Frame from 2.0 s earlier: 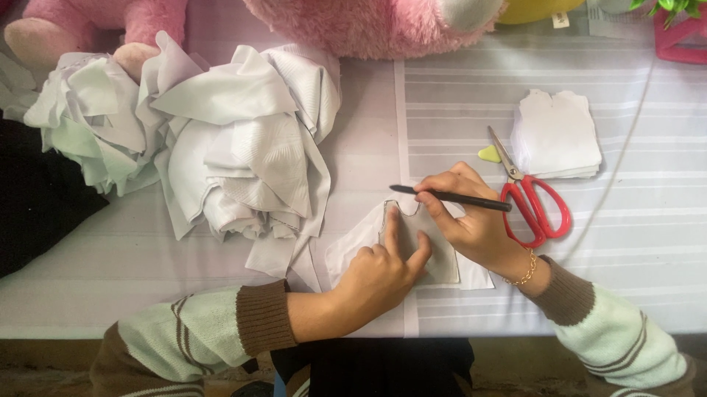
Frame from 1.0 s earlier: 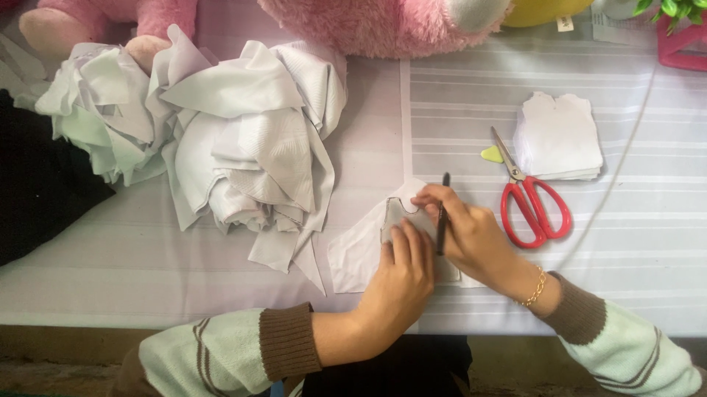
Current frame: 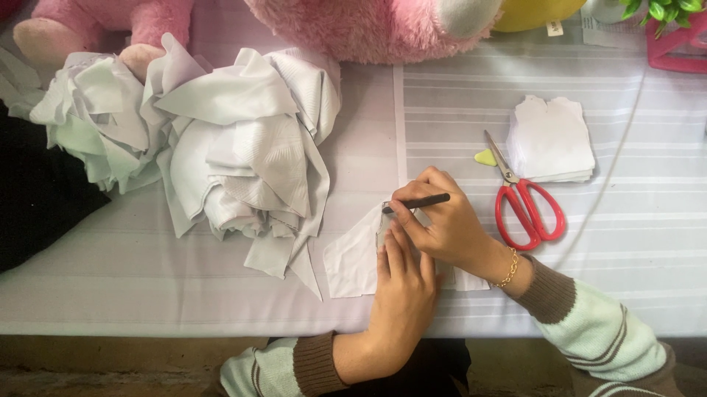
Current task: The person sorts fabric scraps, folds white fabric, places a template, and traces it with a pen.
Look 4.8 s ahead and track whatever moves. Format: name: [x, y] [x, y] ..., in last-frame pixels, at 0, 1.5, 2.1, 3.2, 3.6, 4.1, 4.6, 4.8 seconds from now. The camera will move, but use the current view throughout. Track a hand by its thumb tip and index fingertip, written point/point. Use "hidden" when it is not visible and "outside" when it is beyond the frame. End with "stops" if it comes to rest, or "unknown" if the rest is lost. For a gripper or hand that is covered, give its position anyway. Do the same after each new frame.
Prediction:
black pen: [418, 203] [403, 227] [403, 241] [371, 259] [372, 250] [416, 219] [450, 187] [452, 185]
left hand: [422, 270]/[413, 236] [424, 280]/[416, 248] [418, 284]/[417, 261] [411, 284]/[422, 260] [416, 279]/[426, 255] [424, 276]/[412, 237] [421, 271]/[415, 242] [430, 277]/[415, 243]
right hand: [394, 202]/[395, 206] [379, 233]/[383, 235] [379, 252]/[375, 255] [354, 276]/[368, 276] [355, 269]/[366, 264] [386, 226]/[373, 219] [430, 238]/[438, 194] [428, 237]/[440, 192]

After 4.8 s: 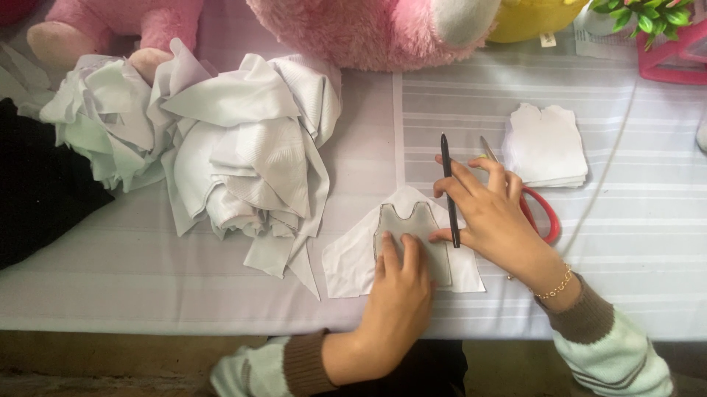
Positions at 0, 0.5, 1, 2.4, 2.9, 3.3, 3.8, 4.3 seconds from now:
black pen: [451, 191] [455, 193] [509, 278] [442, 294] [452, 291] [472, 291] [502, 295] [496, 298]
left hand: [429, 280]/[414, 247] [383, 257]/[401, 251] [390, 270]/[423, 242] [398, 279]/[432, 263] [402, 277]/[444, 265] [400, 275]/[444, 269] stops
right hand: [427, 241]/[439, 198] [437, 236]/[441, 194] [489, 264]/[477, 268] [426, 298]/[421, 295] [434, 291]/[433, 294] [457, 292]/[451, 293] [486, 295]/[481, 296] [477, 300]/[471, 297]

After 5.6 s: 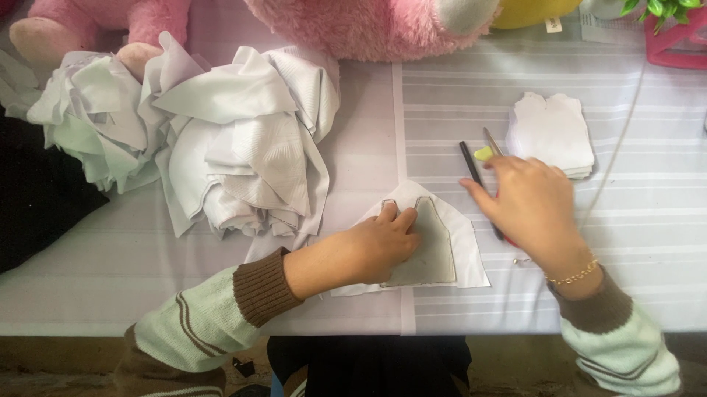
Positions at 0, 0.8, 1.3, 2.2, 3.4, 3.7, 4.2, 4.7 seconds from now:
grey vest-shaped template: [421, 245] [418, 244] [435, 159] [414, 254] [411, 251] [412, 250] [442, 210] [510, 210]
small white fabric scrap: [408, 241] [408, 241] [417, 246] [447, 172] [456, 66] stops
tapered white fabric scrap: [230, 93] [230, 93] [230, 93] [230, 93] [294, 37] [390, 130] [409, 133] [397, 192]
left hand: [384, 254]/[397, 253] [352, 265]/[367, 247] [384, 232]/[367, 209] [416, 187]/[454, 192] [268, 49]/[268, 56] [366, 80]/[339, 117] [411, 125]/[416, 106] [433, 182]/[432, 169]
right hand: [463, 180]/[488, 170] [425, 225]/[428, 200] [471, 148]/[471, 133] [435, 222]/[441, 144] [415, 240]/[421, 214] [416, 244]/[421, 206] [458, 175]/[443, 170] [439, 200]/[438, 154]

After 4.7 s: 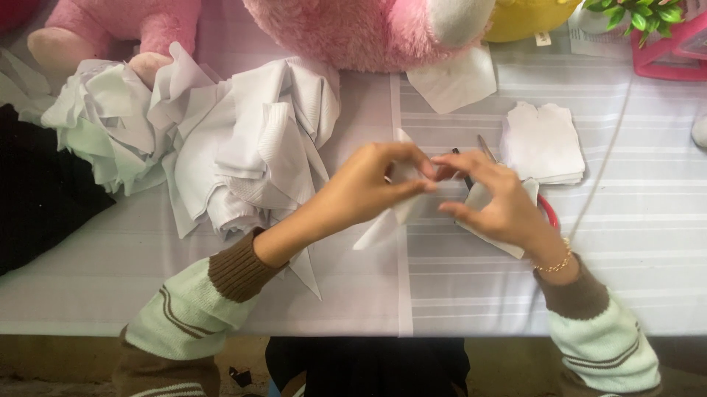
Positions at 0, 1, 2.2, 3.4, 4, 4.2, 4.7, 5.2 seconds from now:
grey vest-shaped template: [499, 218] [499, 218] [499, 218] [499, 218] [499, 218] [499, 218] [499, 218] [516, 223]
tapered white fabric scrap: [397, 198] [420, 197] [386, 208] [385, 222] [394, 223] [398, 209] [395, 200] [404, 213]
left hand: [431, 190]/[430, 177] [415, 183]/[452, 172] [328, 233]/[342, 234] [374, 177]/[385, 174] [384, 199]/[403, 179] [372, 182]/[404, 161] [432, 269]/[437, 240] [447, 261]/[446, 251]
right hand: [437, 207]/[436, 163] [432, 205]/[446, 147] [448, 244]/[442, 237] [440, 238]/[449, 202] [458, 243]/[451, 222] [460, 236]/[460, 214] [489, 225]/[487, 196] [501, 222]/[494, 181]

